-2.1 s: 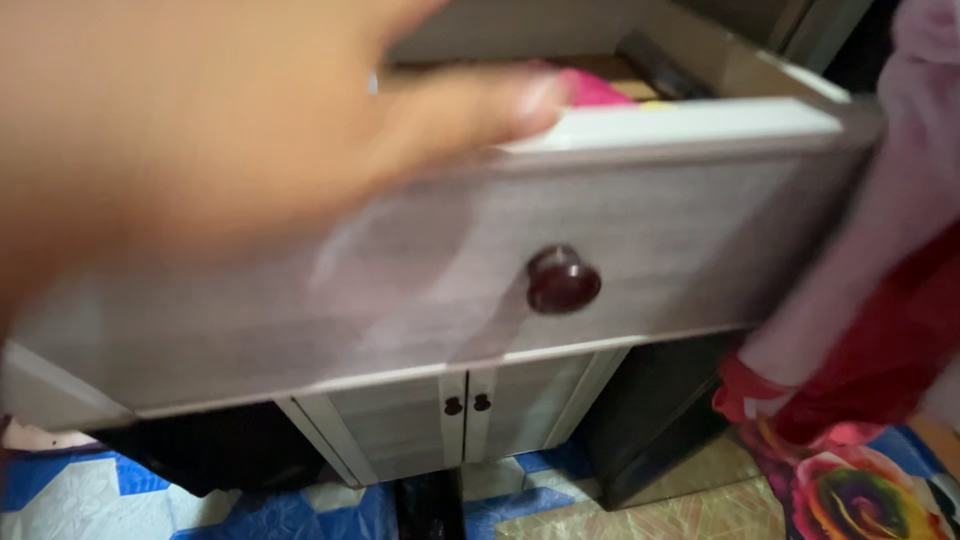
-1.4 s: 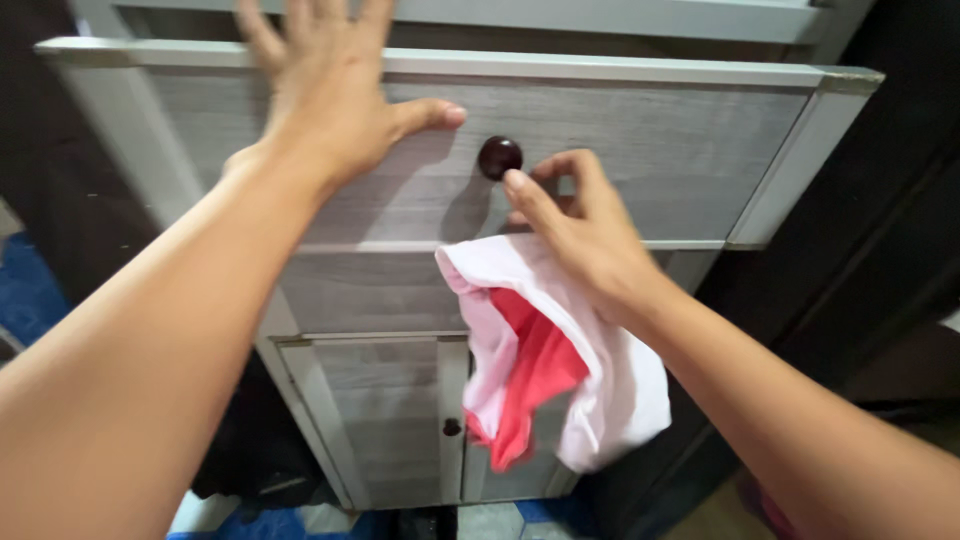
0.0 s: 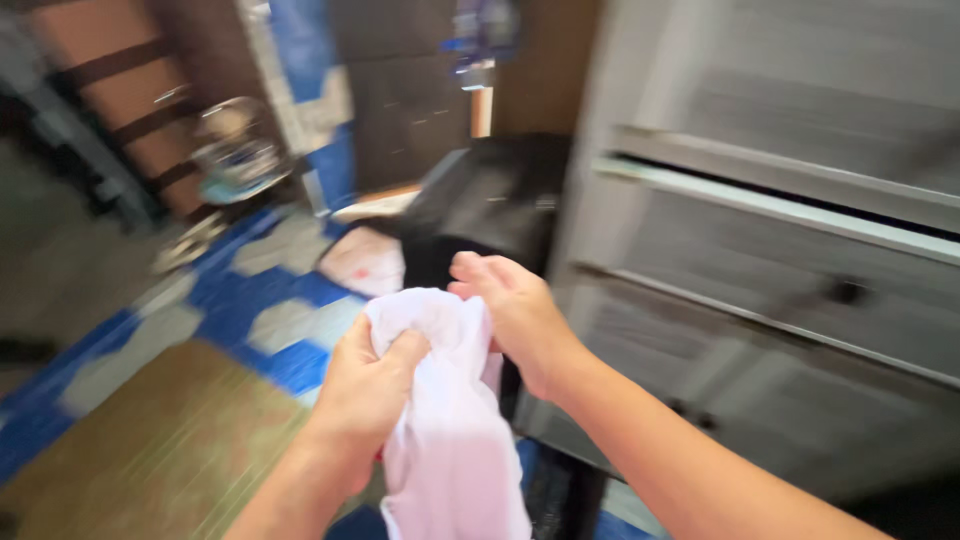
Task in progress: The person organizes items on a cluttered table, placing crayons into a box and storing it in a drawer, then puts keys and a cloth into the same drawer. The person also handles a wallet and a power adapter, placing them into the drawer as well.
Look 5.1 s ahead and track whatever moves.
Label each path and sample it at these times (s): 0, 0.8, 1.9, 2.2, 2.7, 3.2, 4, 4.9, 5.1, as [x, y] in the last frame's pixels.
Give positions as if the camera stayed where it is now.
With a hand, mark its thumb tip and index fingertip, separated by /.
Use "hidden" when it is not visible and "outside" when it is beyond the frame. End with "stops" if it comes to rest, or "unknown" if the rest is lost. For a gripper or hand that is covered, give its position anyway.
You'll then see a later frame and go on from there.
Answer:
pink and red cloth: [447, 413] outside hidden hidden hidden hidden hidden hidden hidden
left hand: [423, 328]/[427, 305] outside unknown
right hand: [469, 262]/[457, 279] outside unknown

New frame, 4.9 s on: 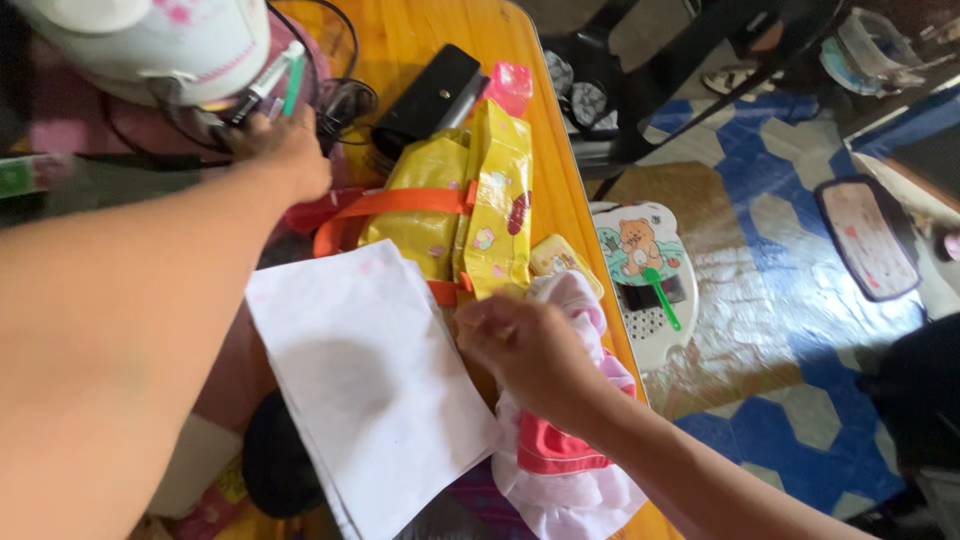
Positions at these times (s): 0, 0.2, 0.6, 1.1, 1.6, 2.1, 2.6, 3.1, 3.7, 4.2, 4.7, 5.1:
pink and red cloth: [567, 428] [567, 428] [566, 403] [401, 502] outside outside [530, 481] [466, 399] [487, 380] [442, 361] [399, 408] [399, 408]
coiled black cable: [342, 108] [325, 115] [307, 182] hidden hidden hidden [347, 332] [329, 467] [250, 469] [237, 375] [328, 440] [616, 468]
left hand: [328, 162]/[310, 123] [333, 160]/[306, 148] [312, 208]/[285, 204] [453, 455]/[436, 386] outside/[360, 442] outside/[321, 499] [362, 526]/[358, 485] outside/[373, 514] [152, 498]/[242, 518] [108, 457]/[222, 400] [298, 498]/[314, 472] [671, 495]/[620, 443]
right hand: [466, 341]/[463, 320] [537, 302]/[595, 240] [573, 325]/[588, 304] [394, 342]/[396, 292] [317, 491]/[301, 440] [351, 451]/[337, 398] [451, 413]/[396, 349] [516, 280]/[455, 290] [568, 294]/[454, 296] [410, 307]/[416, 253] outside/[386, 529] outside/[601, 471]

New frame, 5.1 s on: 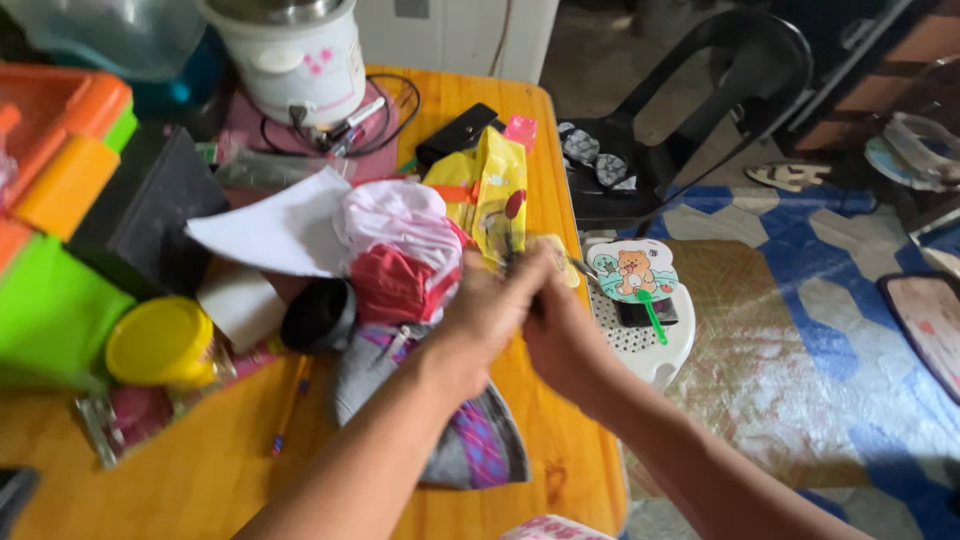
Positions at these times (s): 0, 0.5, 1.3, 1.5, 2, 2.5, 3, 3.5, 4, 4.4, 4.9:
pink and red cloth: [402, 247] [402, 247] [402, 247] [402, 247] [387, 243] [377, 97] [469, 132] [502, 92] [516, 118] [530, 56] [597, 105]
coiled black cable: [518, 267] [574, 314] [498, 349] [493, 359] stops
black box with red lining: [158, 210] [158, 210] [158, 210] [158, 210] [179, 182] [69, 38] [445, 277] [420, 235] [425, 233] [427, 202] [479, 222]
left hand: [532, 249]/[519, 248] [545, 292]/[513, 293] [307, 294]/[289, 309] [170, 244]/[73, 266] [187, 224]/[127, 211] [37, 31]/outside [394, 189]/[359, 226] [368, 140]/[338, 177] [333, 136]/[327, 160] [278, 115]/[413, 145] [361, 146]/[361, 137]
right hand: [508, 310]/[510, 274] [635, 319]/[586, 316] [478, 333]/[485, 311] [445, 303]/[459, 278] [411, 280]/[443, 228] [414, 102]/[415, 113] [478, 146]/[501, 107] [513, 162]/[527, 104] [509, 132]/[505, 122] [521, 140]/[535, 47] [593, 129]/[565, 131]

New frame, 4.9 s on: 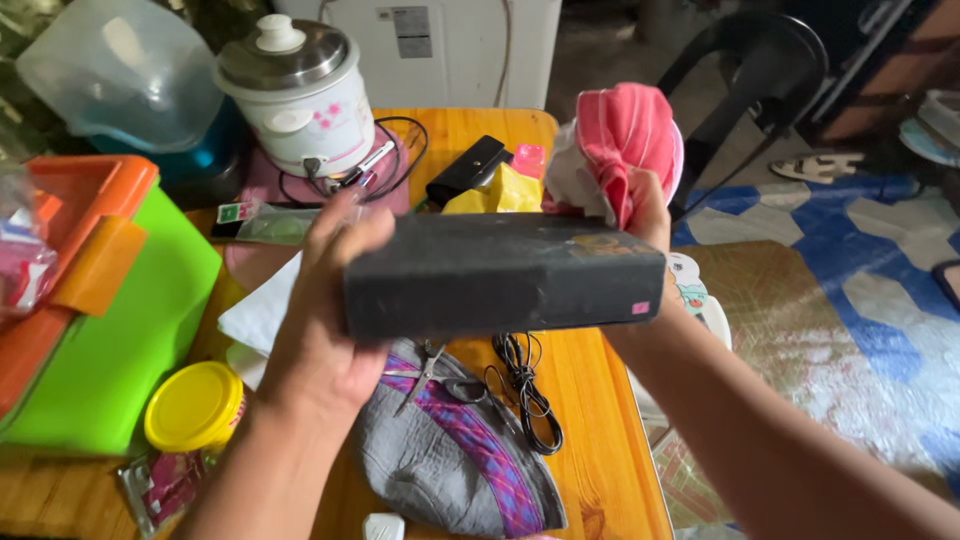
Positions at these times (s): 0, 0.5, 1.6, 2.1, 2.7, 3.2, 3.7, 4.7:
pink and red cloth: [618, 150] [401, 252] [437, 248] [462, 280] stops
black box with red lining: [502, 274] [434, 335] [300, 329] [359, 293] [439, 308] [436, 338] [438, 344] [501, 294]
yellow passbook and passports stack: hidden hidden hidden hidden [450, 302] [440, 331] [499, 278] [633, 228]
left hand: [376, 223]/[375, 206] [362, 282]/[370, 288] [208, 308]/[220, 306] [208, 288]/[310, 250] [348, 303]/[383, 289] [355, 308]/[382, 294] [349, 306]/[370, 299] [405, 262]/[424, 239]
right hand: [616, 173]/[586, 177] [421, 321]/[437, 249] [433, 253]/[454, 240] [492, 221]/[463, 222] [533, 217]/[497, 186] [461, 320]/[490, 255] [576, 261]/[568, 266] [668, 199]/[642, 205]

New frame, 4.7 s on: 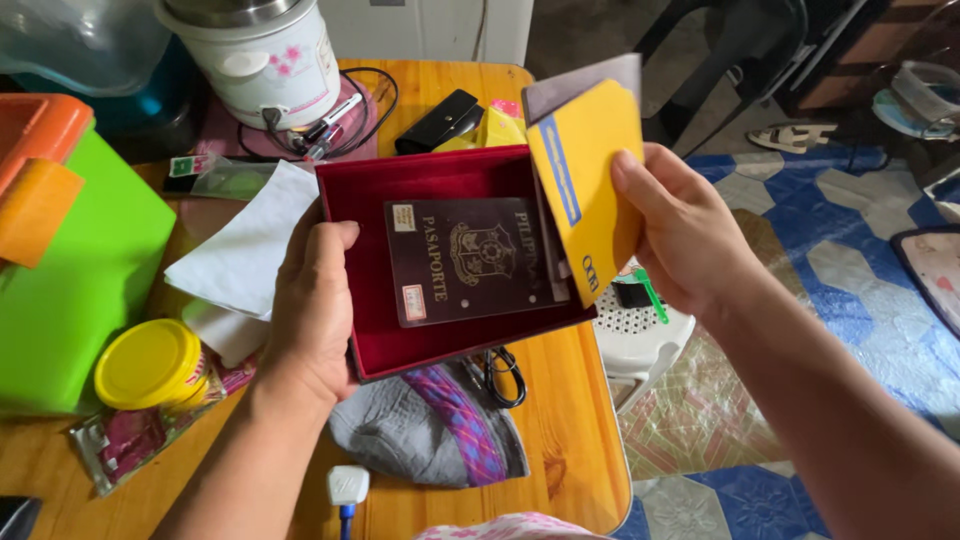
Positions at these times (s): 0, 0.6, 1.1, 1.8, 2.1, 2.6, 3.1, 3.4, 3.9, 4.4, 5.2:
coiled black cable: [501, 378] [501, 378] [501, 378] [501, 378] [501, 378] [501, 378] [501, 378] [501, 378] [501, 378] [501, 378] [576, 317]
black box with red lining: [453, 258] [457, 243] [472, 234] [653, 197] [731, 273] [738, 320] [738, 334] [685, 300] [565, 211] [385, 229] [310, 296]
yellow passbook and passports stack: [585, 187] [525, 250] [720, 92] [730, 202] [720, 245] [714, 326] [714, 326] hidden hidden hidden hidden
left hand: [347, 225]/[369, 201] [383, 190]/[383, 155] [379, 176]/[384, 152] [627, 95]/[608, 112] [625, 169]/[650, 182] [614, 242]/[639, 246] [552, 235]/[644, 262] [611, 271]/[611, 250] [561, 233]/[523, 219] [351, 251]/[350, 235] [295, 311]/[308, 302]
right hand: [618, 156]/[594, 163] [574, 253]/[579, 219] [739, 107]/[681, 118] [780, 189]/[762, 170] [744, 228]/[712, 174] [851, 175]/[744, 224] [859, 221]/[804, 240] [794, 253]/[738, 269] [637, 219]/[614, 237] [495, 212]/[475, 221] [601, 290]/[574, 292]

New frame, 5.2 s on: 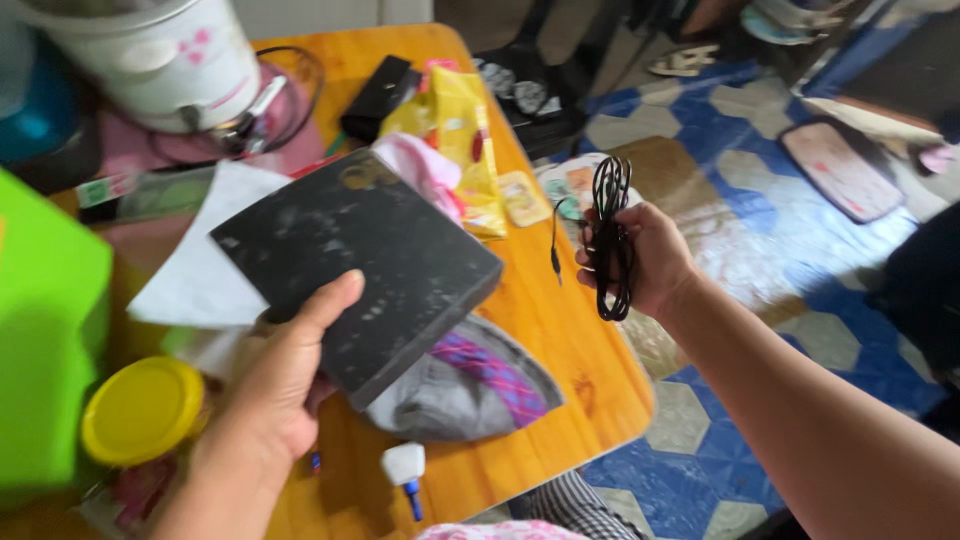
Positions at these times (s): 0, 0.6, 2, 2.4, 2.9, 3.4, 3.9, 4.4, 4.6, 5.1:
coiled black cable: [609, 237] outside outside outside outside hidden outside outside outside hidden
black box with red lining: [360, 270] outside outside outside outside hidden outside outside outside hidden
left hand: [356, 285]/[353, 280] outside/[910, 210] outside outside outside outside outside outside outside outside
right hand: [618, 210]/[591, 220] outside outside outside outside unknown

